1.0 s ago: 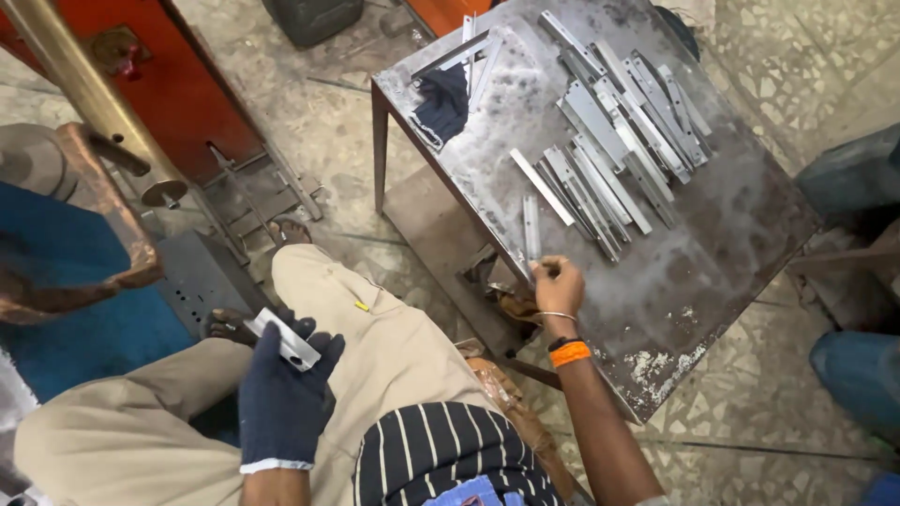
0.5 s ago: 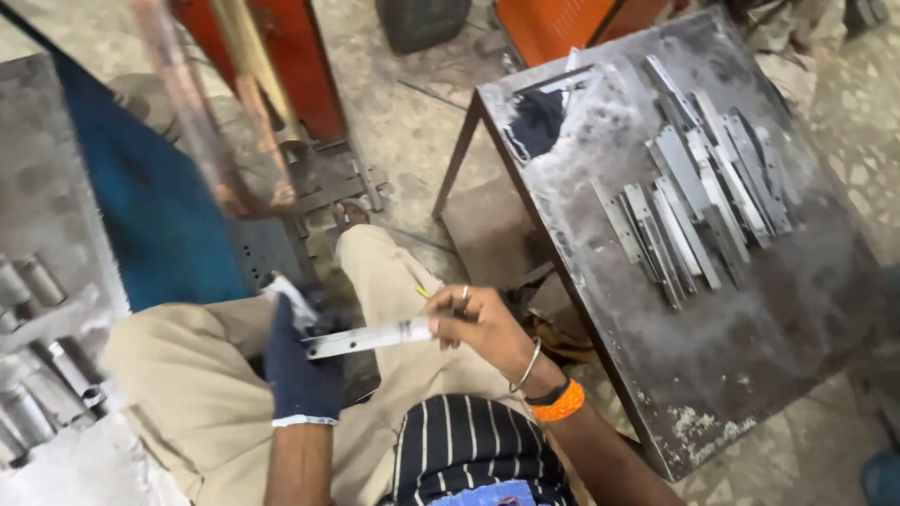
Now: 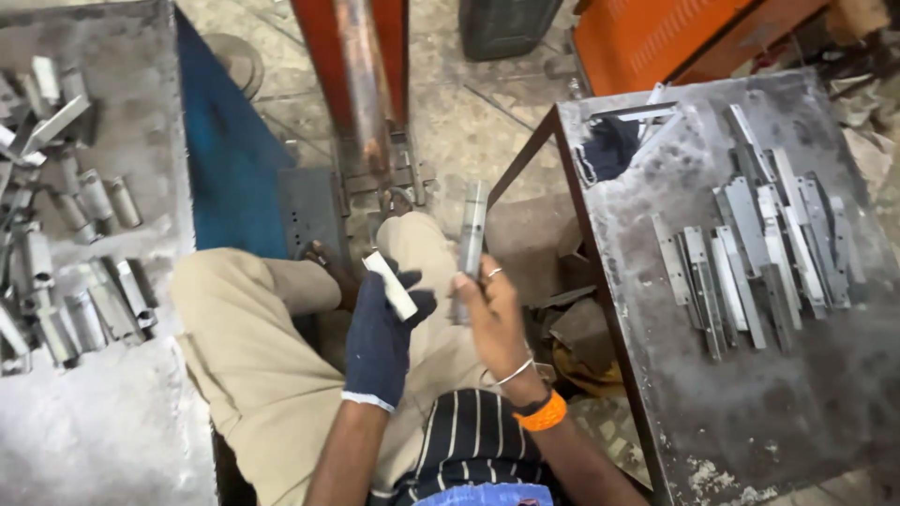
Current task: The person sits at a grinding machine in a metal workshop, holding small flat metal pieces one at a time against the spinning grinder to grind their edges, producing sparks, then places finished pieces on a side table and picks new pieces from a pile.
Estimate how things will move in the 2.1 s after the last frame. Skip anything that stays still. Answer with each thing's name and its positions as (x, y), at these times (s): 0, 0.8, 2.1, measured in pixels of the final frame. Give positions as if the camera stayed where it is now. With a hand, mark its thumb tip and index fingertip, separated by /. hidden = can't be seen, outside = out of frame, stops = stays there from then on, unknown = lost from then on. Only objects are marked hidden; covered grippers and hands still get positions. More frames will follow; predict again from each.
short metal angle bracket: (391, 285) (366, 234) (387, 217)
long metal strip with holes: (470, 250) (390, 263) (409, 250)
left hand: (375, 281)/(396, 267) (373, 262)/(393, 241) (391, 259)/(411, 250)
right hand: (456, 279)/(452, 260) (411, 299)/(404, 263) (427, 288)/(426, 258)

